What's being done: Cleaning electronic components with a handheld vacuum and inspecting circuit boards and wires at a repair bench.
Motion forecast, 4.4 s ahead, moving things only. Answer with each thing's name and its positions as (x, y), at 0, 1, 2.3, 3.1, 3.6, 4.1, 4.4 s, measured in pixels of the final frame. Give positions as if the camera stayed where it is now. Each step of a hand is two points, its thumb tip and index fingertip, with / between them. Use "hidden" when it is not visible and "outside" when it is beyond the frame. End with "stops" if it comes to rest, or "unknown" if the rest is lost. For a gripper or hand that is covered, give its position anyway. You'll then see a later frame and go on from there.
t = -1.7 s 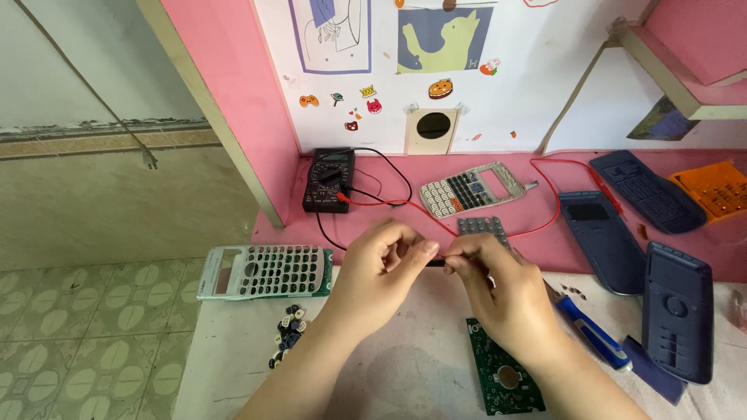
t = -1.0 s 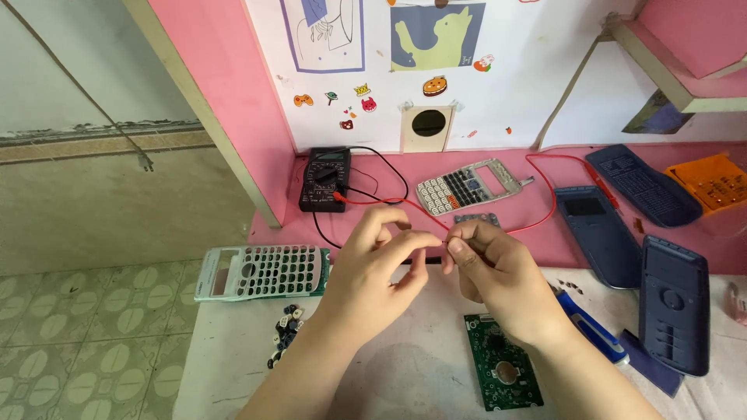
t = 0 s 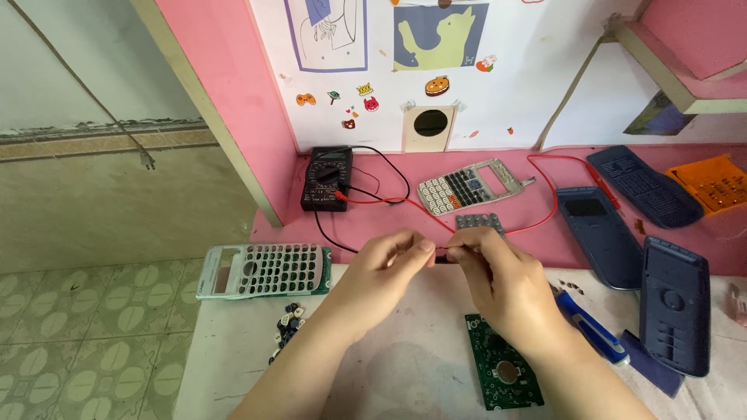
thin black wire: (441, 247) (440, 247) (443, 256) (436, 254) (430, 258) (436, 241) (437, 247)
thin red wire: (442, 247) (441, 247) (445, 256) (437, 254) (431, 258) (438, 244) (439, 248)
left hand: (429, 241)/(427, 266) (428, 242)/(428, 248) (439, 261)/(452, 245) (432, 247)/(431, 246) (423, 250)/(414, 278) (426, 240)/(431, 229) (425, 240)/(433, 241)
right hand: (461, 253)/(456, 248) (450, 252)/(447, 255) (447, 257)/(446, 274) (445, 262)/(437, 273) (443, 258)/(439, 256) (452, 248)/(437, 261) (448, 252)/(437, 267)

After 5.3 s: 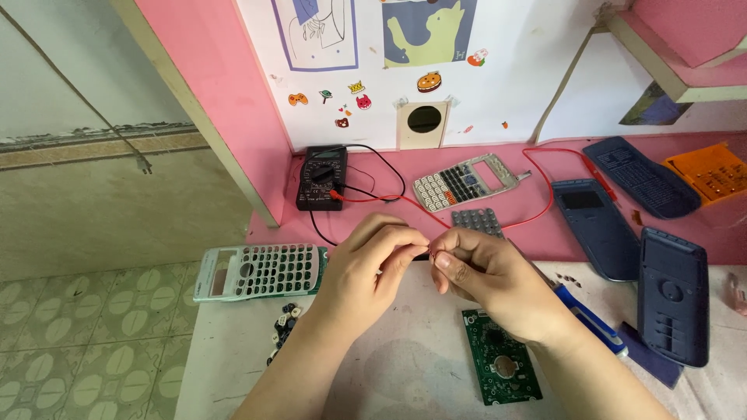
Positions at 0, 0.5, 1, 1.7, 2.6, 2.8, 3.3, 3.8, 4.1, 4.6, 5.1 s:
thin black wire: (430, 250) (431, 254) (435, 244) (448, 271) (438, 240) (436, 240) (430, 236) (427, 235) (428, 236) (450, 276) (453, 280)
thin red wire: (431, 251) (432, 254) (437, 246) (431, 237) (429, 302) (434, 240) (430, 299) (430, 240) (431, 242) (415, 308) (414, 309)
left hand: (416, 240)/(425, 242) (414, 239)/(421, 249) (434, 251)/(431, 255) (434, 249)/(431, 246) (427, 244)/(423, 263) (425, 243)/(426, 251) (429, 247)/(424, 261) (422, 242)/(420, 254) (428, 246)/(426, 254) (440, 260)/(438, 266) (429, 249)/(435, 259)
right hand: (438, 255)/(430, 270) (443, 250)/(433, 263) (439, 252)/(434, 263) (439, 249)/(437, 249) (450, 248)/(453, 248) (447, 250)/(448, 247) (443, 256)/(440, 251) (443, 253)/(441, 250) (442, 255)/(439, 250) (450, 252)/(441, 242) (448, 253)/(446, 250)

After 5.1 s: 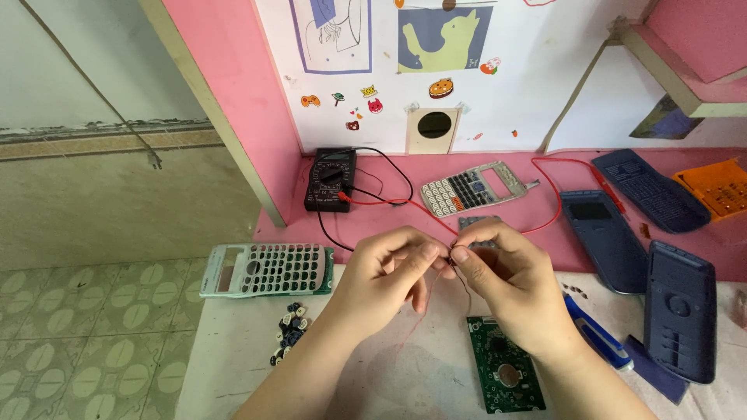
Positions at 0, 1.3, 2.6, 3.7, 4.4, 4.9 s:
thin black wire: (462, 283) (433, 265) (479, 295) (451, 282) (444, 255) (444, 252)
thin red wire: (423, 310) (417, 307) (458, 294) (441, 251) (458, 303) (445, 254)
left hand: (439, 251)/(444, 262) (426, 255)/(420, 276) (431, 249)/(432, 256) (429, 248)/(428, 259) (434, 253)/(435, 265) (436, 255)/(428, 269)
right hand: (457, 256)/(456, 254) (445, 266)/(440, 261) (456, 257)/(446, 252) (451, 260)/(450, 247) (447, 261)/(443, 255) (449, 258)/(447, 262)

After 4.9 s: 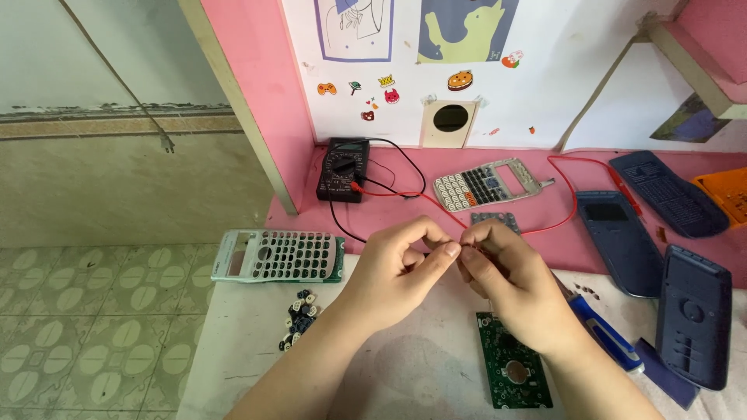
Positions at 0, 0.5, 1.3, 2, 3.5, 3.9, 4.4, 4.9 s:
thin black wire: (461, 246) (460, 245) (457, 246) (461, 248) (460, 245) (461, 243) (445, 231) (361, 222)
thin red wire: (462, 247) (461, 246) (458, 247) (462, 249) (464, 246) (491, 318) (473, 274) (463, 260)
left hand: (455, 248)/(445, 262) (453, 245)/(443, 261) (450, 243)/(445, 258) (459, 255)/(445, 271) (452, 247)/(440, 267) (448, 241)/(432, 261) (421, 217)/(420, 235) (351, 197)/(353, 199)
right hand: (466, 252)/(464, 256) (473, 250)/(465, 249) (466, 255)/(458, 251) (467, 252)/(463, 253) (465, 251)/(490, 264) (461, 252)/(504, 268) (460, 263)/(477, 264) (468, 255)/(486, 259)

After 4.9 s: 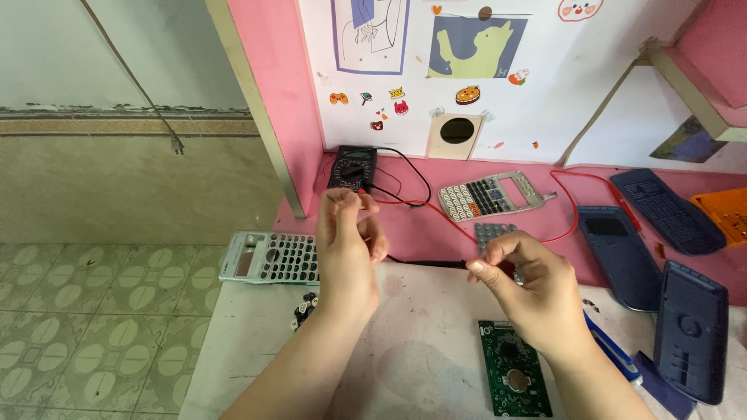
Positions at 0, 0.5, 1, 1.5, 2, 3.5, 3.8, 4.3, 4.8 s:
thin black wire: (371, 228) (383, 217) (384, 328) (394, 339) (396, 319) (398, 332) (410, 312) (428, 282) (429, 306)
thin red wire: (469, 268) (481, 263) (490, 259) (475, 260) (451, 266) (457, 266) (475, 259) (487, 242) (479, 249)
left hand: (362, 203)/(365, 206) (365, 207)/(375, 205) (445, 227)/(438, 247) (469, 265)/(475, 264) (427, 227)/(432, 227) (452, 245)/(474, 238) (432, 241)/(468, 207) (445, 240)/(454, 237) (436, 229)/(445, 221)
right hand: (474, 264)/(491, 268) (491, 261)/(494, 250) (498, 253)/(502, 259) (476, 264)/(487, 270) (458, 273)/(462, 286) (454, 277)/(459, 294) (475, 269)/(470, 266) (497, 246)/(491, 256) (490, 256)/(483, 261)

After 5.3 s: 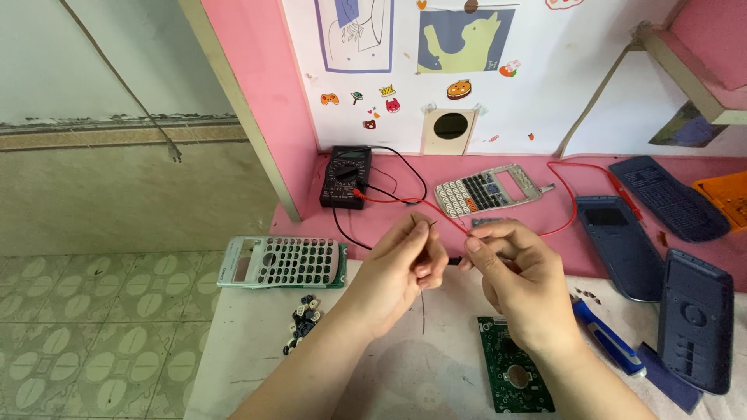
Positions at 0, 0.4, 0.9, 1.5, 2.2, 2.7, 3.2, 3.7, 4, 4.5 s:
thin black wire: (421, 294) (435, 305) (431, 302) (425, 295) (421, 298) (424, 300) (422, 300) (466, 269) (466, 266) (463, 252)
left hand: (425, 228)/(431, 245) (448, 243)/(454, 259) (449, 242)/(449, 253) (456, 249)/(453, 250) (454, 244)/(457, 254) (461, 255)/(460, 256) (462, 255)/(467, 241) (463, 259)/(459, 250) stops
right hand: (473, 241)/(473, 236) (469, 246)/(466, 246) (461, 256)/(454, 252) (470, 250)/(465, 250) (472, 246)/(466, 243) (470, 250)/(472, 241) (467, 253)/(463, 249) (470, 250)/(469, 246) (468, 253)/(466, 249) (468, 251)/(461, 244)

